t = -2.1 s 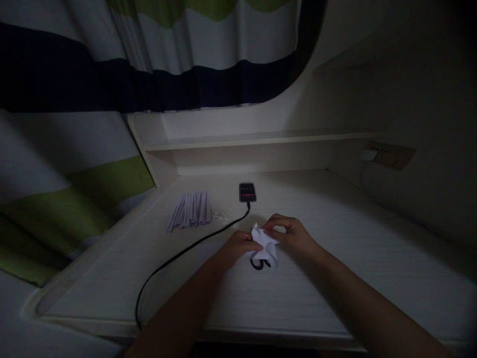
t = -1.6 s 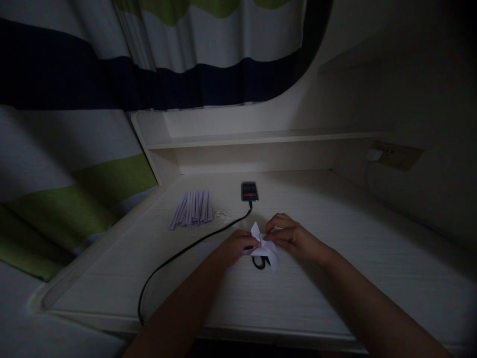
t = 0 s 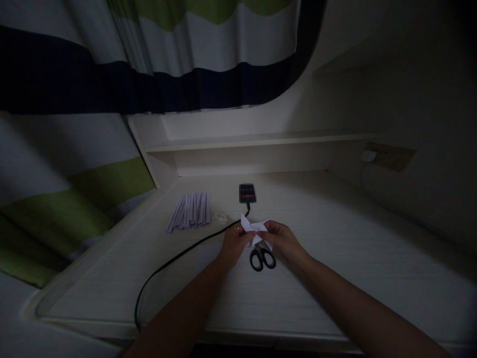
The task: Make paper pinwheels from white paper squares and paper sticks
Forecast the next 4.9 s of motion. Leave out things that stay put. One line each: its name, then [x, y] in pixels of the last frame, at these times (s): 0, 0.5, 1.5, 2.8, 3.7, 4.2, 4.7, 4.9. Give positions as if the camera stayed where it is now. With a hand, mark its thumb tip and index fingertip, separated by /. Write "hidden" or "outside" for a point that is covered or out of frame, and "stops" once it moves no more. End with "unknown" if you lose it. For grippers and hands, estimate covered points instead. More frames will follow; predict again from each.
white paper pinwheel: [253, 231] [255, 231] [261, 247] hidden [240, 222] [246, 228] stops
black-handled scissors: [260, 253] [260, 253] [260, 253] [262, 249] [283, 221] [274, 230] [271, 230] [270, 232]
left hand: [256, 233]/[256, 235] [258, 234]/[257, 235] [259, 251]/[256, 253] unknown
right hand: [257, 233]/[262, 232] [259, 232]/[262, 232] [262, 250]/[262, 247] [269, 251]/[264, 242] [276, 220]/[276, 216] [265, 230]/[267, 226] [262, 232]/[264, 231] [262, 234]/[261, 234]

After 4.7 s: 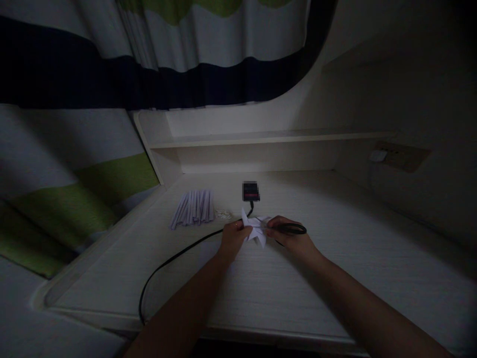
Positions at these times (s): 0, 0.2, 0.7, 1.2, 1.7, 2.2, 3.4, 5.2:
black-handled scissors: [279, 229] [278, 231] [279, 233] [279, 234] [281, 243] [283, 238] [284, 247] [284, 236]
right hand: [267, 231]/[269, 230] [267, 232]/[266, 232] [266, 230]/[268, 233] [266, 231]/[269, 235] [266, 240]/[265, 244] [266, 231]/[274, 241] [265, 239]/[270, 249] [262, 230]/[271, 239]

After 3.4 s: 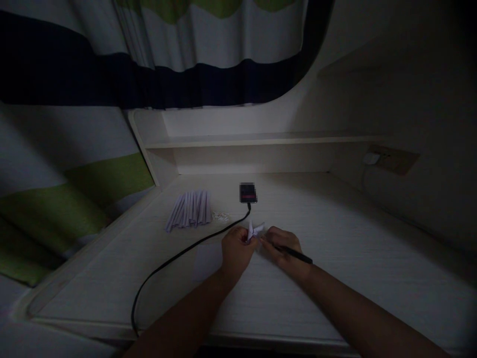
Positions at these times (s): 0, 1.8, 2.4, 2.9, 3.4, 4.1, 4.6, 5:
black-handled scissors: [283, 250] [283, 239] [282, 240] [283, 254] [281, 237] [284, 243] [284, 241] [282, 239]
right hand: [263, 242]/[268, 252] [261, 233]/[269, 242] [265, 231]/[268, 239] [265, 245]/[262, 249] [261, 231]/[266, 239] [262, 237]/[264, 244] [261, 235]/[266, 245] [264, 230]/[268, 242]

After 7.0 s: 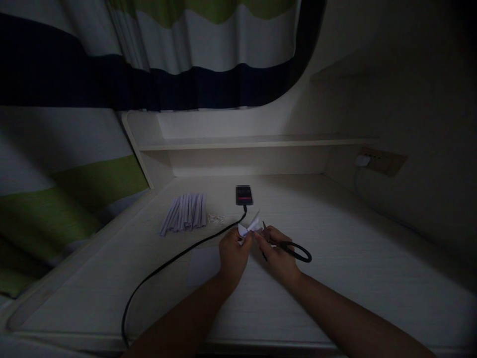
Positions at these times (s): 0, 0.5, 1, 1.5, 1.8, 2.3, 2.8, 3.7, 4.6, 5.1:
white paper pinwheel: [250, 229] [249, 229] [250, 231] [248, 231] [248, 231] [250, 230] [249, 229] [237, 223] [206, 208] [201, 211]
black-handled scissors: [278, 247] [278, 246] [277, 243] [277, 250] [277, 249] [277, 243] [277, 243] [271, 238] [264, 247] [266, 254]
left hand: [250, 233]/[250, 236] [250, 233]/[250, 236] [250, 235]/[250, 240] [250, 236]/[250, 240] [250, 237]/[252, 239] [252, 233]/[252, 235] [251, 233]/[252, 234] [237, 225]/[236, 231] [208, 212]/[205, 219] [200, 214]/[199, 220]
right hand: [257, 234]/[263, 246] [256, 235]/[262, 247] [258, 231]/[260, 242] [258, 240]/[260, 250] [258, 239]/[260, 250] [257, 232]/[261, 241] [257, 231]/[259, 241] [260, 233]/[262, 239] [269, 246]/[262, 247] [255, 231]/[251, 234]

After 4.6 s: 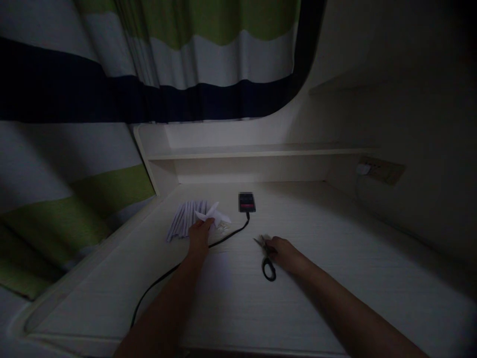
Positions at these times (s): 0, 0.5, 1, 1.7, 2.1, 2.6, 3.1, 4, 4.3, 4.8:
white paper pinwheel: [212, 215] [207, 218] [198, 217] [203, 217] [227, 224] [261, 234] [256, 233] stops
small metal pin: hidden hidden hidden hidden [257, 225] [269, 227] hidden hidden hidden hidden
left hand: [214, 218]/[211, 225] [206, 220]/[204, 227] [198, 218]/[195, 228] [203, 219]/[201, 227] [226, 226]/[225, 232] [261, 234]/[262, 233] [260, 236]/[260, 237] [259, 235]/[260, 241] [260, 235]/[261, 237] [259, 236]/[260, 237]
right hand: [272, 253]/[266, 253] [259, 238]/[255, 241] [228, 226]/[225, 228] [228, 228]/[228, 227] [257, 223]/[253, 215] [273, 229]/[272, 229] [268, 239]/[265, 240] [268, 241]/[264, 242] [269, 239]/[263, 237] [267, 238]/[263, 238]

